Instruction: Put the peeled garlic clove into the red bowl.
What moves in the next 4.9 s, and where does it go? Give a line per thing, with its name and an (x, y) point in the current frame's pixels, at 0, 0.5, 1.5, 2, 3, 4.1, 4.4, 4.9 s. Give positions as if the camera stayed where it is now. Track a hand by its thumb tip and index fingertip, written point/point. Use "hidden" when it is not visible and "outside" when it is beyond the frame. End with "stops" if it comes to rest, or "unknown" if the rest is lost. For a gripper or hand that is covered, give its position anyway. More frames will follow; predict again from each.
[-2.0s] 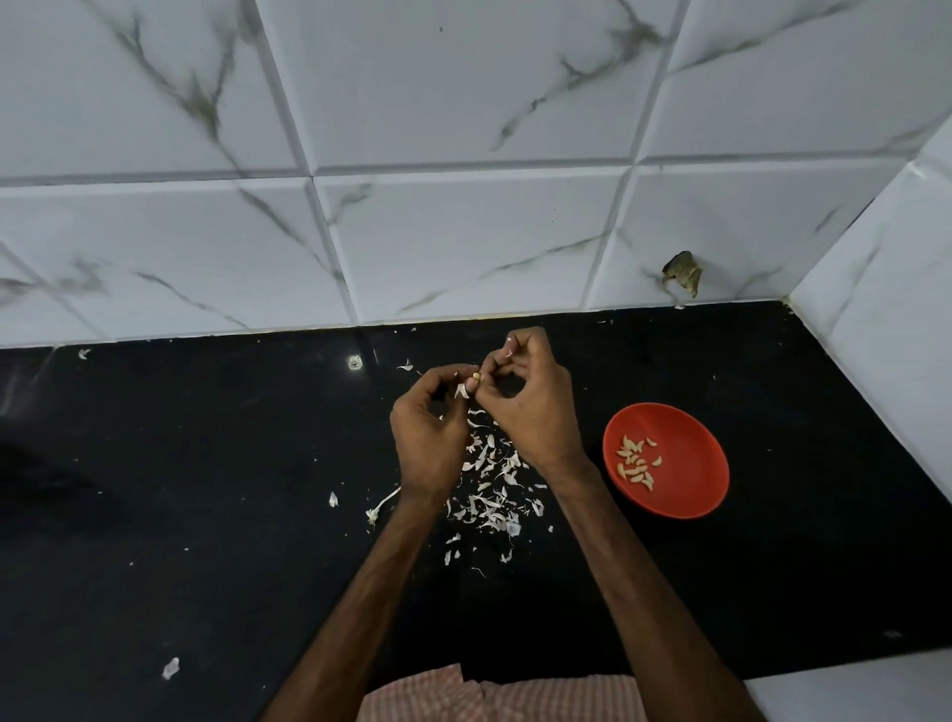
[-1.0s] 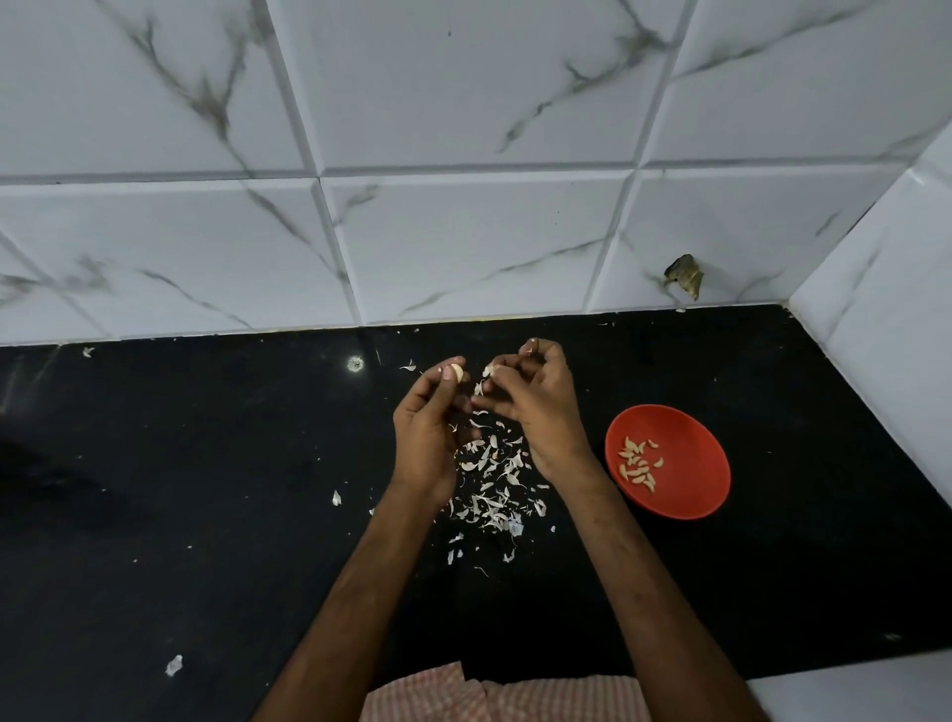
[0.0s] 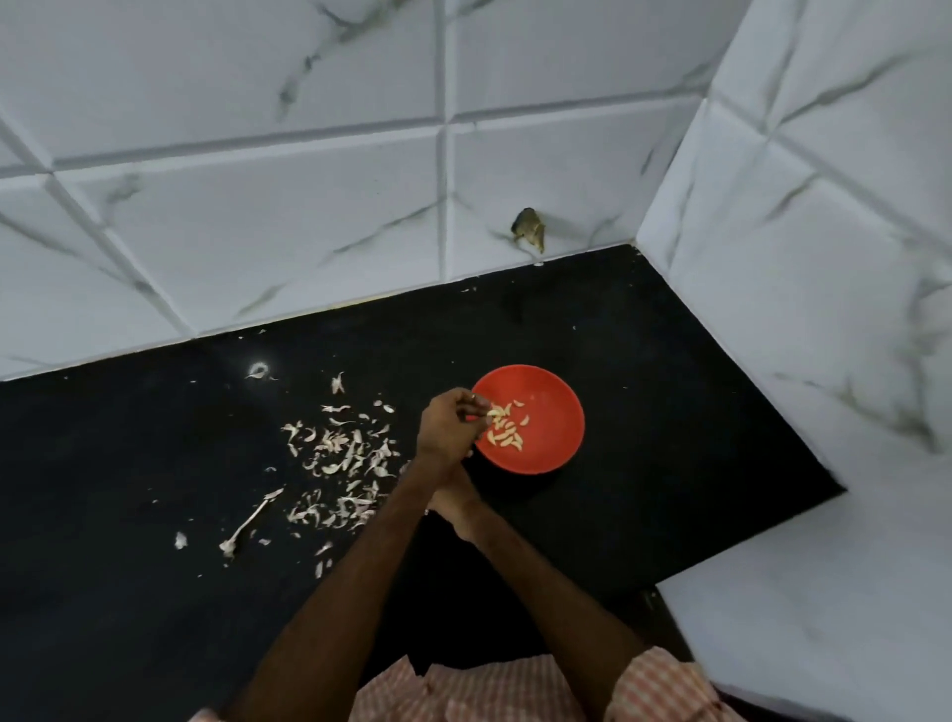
left hand: (488, 422)/(484, 408) (496, 419)/(494, 402) (312, 489)/(323, 470) (322, 505)/(319, 495) (252, 476)/(250, 474) (255, 491)/(248, 493) (240, 493)/(238, 492) (296, 488)/(303, 480)
right hand: (429, 481)/(428, 469) (423, 472)/(418, 474) (375, 460)/(369, 449) (393, 460)/(397, 468) (396, 470)/(387, 466) (332, 445)/(300, 424) (335, 457)/(320, 440) (374, 464)/(368, 454)

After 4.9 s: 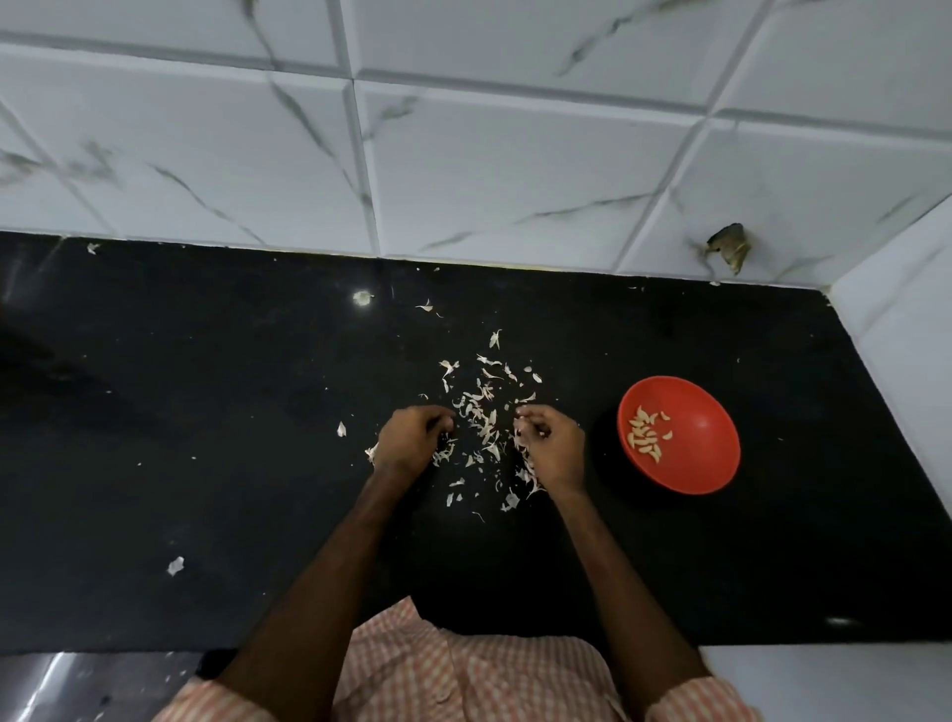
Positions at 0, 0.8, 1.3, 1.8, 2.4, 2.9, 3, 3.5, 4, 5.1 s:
small garlic clove: hidden hidden (480, 399) (496, 396) (501, 388) (510, 375) (509, 377) (491, 352) (499, 350) (504, 370)
left hand: (449, 421)/(454, 416) (472, 412)/(472, 399) (479, 401)/(481, 405) (489, 400)/(487, 407) (496, 384)/(497, 395) (502, 379)/(511, 366) (499, 376)/(507, 370) (487, 354)/(504, 352) (492, 357)/(503, 357) (494, 370)/(494, 368)
right hand: (520, 425)/(517, 414) (508, 417)/(503, 408) (482, 404)/(493, 420) (487, 396)/(490, 419) (510, 394)/(501, 411) (517, 377)/(505, 390) (513, 377)/(502, 394) (528, 400)/(518, 425) (530, 388)/(527, 396) (510, 374)/(511, 375)

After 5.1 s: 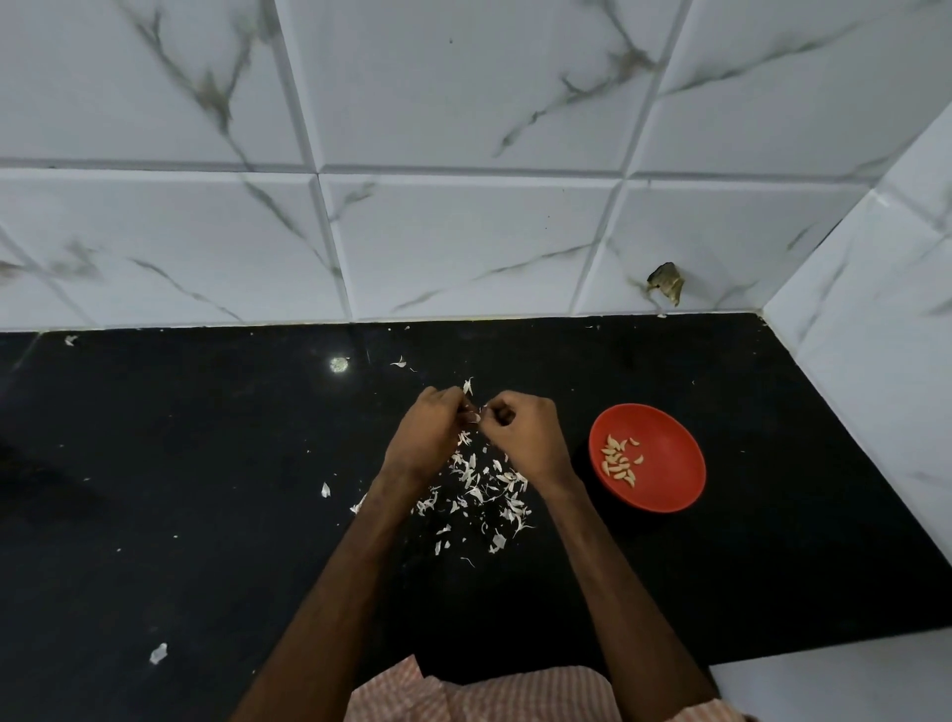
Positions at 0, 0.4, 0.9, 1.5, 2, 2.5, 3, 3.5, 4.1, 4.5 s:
small garlic clove: (476, 412) (477, 395) (476, 379) (463, 388) (465, 394) (465, 402) (460, 392) (464, 387) stops
left hand: (466, 413)/(467, 412) (469, 397)/(463, 395) (467, 385)/(469, 380) (456, 379)/(452, 387) (461, 388)/(451, 396) (467, 390)/(461, 397) (457, 377)/(457, 389) (459, 376)/(461, 384) (461, 373)/(464, 385) (457, 369)/(471, 386)
right hand: (481, 416)/(483, 416) (486, 400)/(478, 399) (483, 377)/(478, 378) (466, 394)/(464, 396) (465, 405)/(465, 408) (473, 411)/(473, 409) (489, 389)/(495, 414) (459, 394)/(465, 395) (474, 391)/(466, 385) (474, 383)/(474, 377)

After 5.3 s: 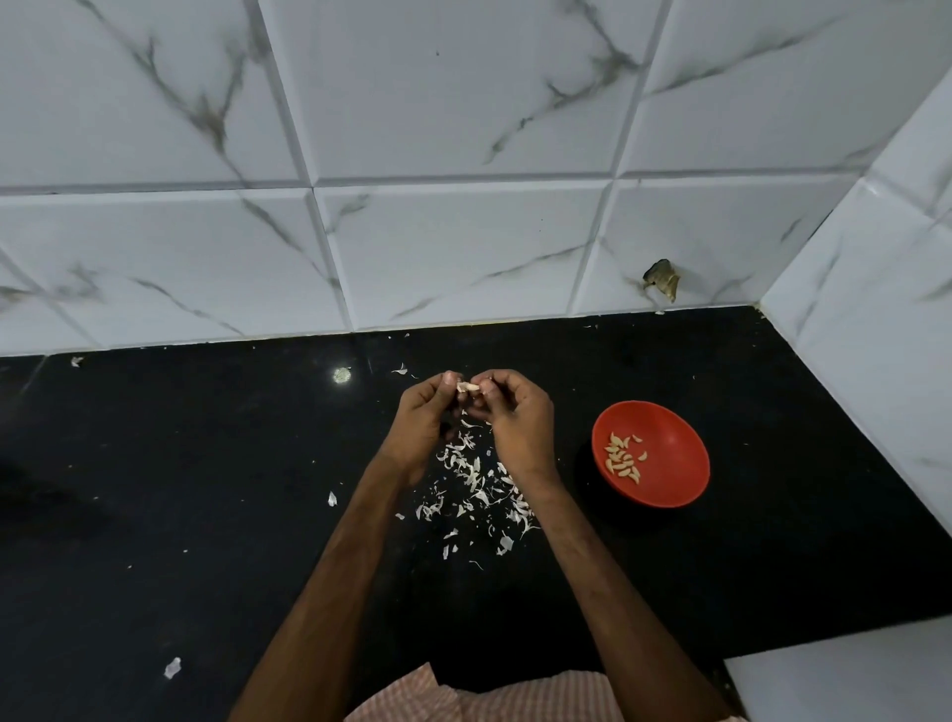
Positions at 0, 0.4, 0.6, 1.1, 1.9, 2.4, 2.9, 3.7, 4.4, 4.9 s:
small garlic clove: (469, 387) (479, 389) (487, 387) (484, 389) (483, 386) (482, 384) (483, 381) (493, 383) (491, 389) (491, 392)
left hand: (457, 372)/(471, 393) (445, 371)/(462, 385) (439, 383)/(441, 386) (458, 424)/(450, 411) (475, 383)/(479, 378) (475, 384)/(479, 378) (472, 376)/(474, 378) (464, 379)/(474, 384) (485, 387)/(478, 382) (484, 390)/(477, 390)
right hand: (487, 386)/(475, 383) (494, 386)/(480, 387) (501, 388)/(490, 384) (493, 394)/(487, 385) (492, 390)/(490, 383) (491, 390)/(488, 383) (489, 390)/(485, 366) (498, 389)/(497, 374) (494, 397)/(490, 382) (491, 398)/(489, 385)

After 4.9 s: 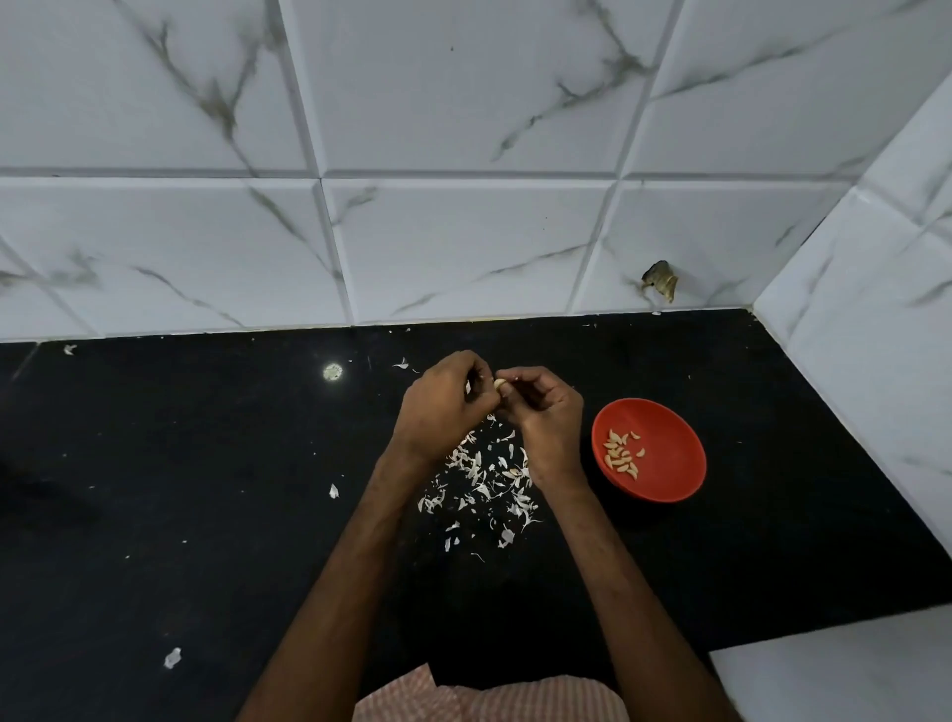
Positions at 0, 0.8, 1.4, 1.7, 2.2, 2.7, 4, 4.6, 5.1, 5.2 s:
small garlic clove: (500, 384) (502, 379) (553, 383) (569, 382) (629, 442) hidden hidden hidden hidden hidden
left hand: (493, 382)/(486, 382) (447, 361)/(461, 375) (483, 406)/(466, 410) (506, 384)/(487, 380) (476, 439)/(468, 446) (445, 472)/(436, 476) (451, 489)/(449, 476) (433, 473)/(425, 469) (440, 462)/(439, 457) (451, 458)/(451, 455)
right hand: (499, 391)/(498, 377) (506, 386)/(507, 366) (560, 386)/(562, 377) (576, 385)/(578, 377) (632, 439)/(632, 438) (521, 485)/(501, 469) (511, 488)/(510, 482) (513, 458)/(501, 446) (489, 462)/(489, 458) (489, 459)/(488, 458)

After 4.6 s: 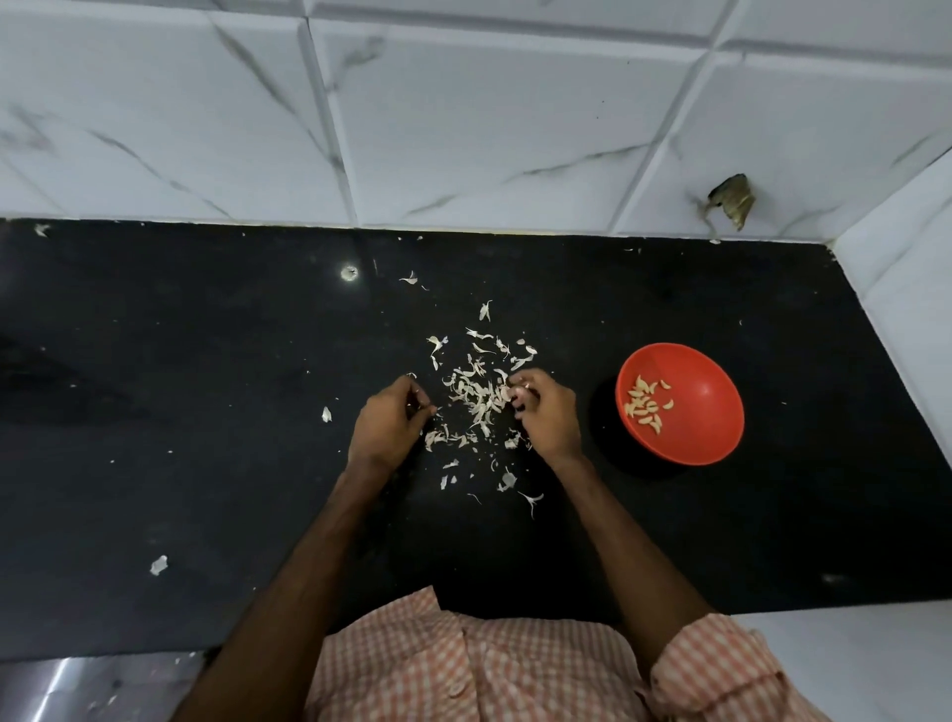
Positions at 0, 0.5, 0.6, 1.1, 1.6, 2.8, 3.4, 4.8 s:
small garlic clove: hidden hidden hidden hidden hidden (478, 389) (480, 383) (468, 371)
left hand: (434, 407)/(425, 403) (442, 397)/(442, 391) (455, 394)/(454, 391) (480, 402)/(474, 401) (463, 415)/(463, 413) (468, 385)/(475, 412) (475, 375)/(471, 406) (455, 361)/(469, 383)
right hand: (524, 398)/(512, 383) (497, 400)/(497, 396) (497, 398)/(496, 396) (504, 393)/(499, 388) (489, 436)/(488, 429) (485, 393)/(480, 393) (486, 383)/(482, 385) (491, 374)/(498, 382)

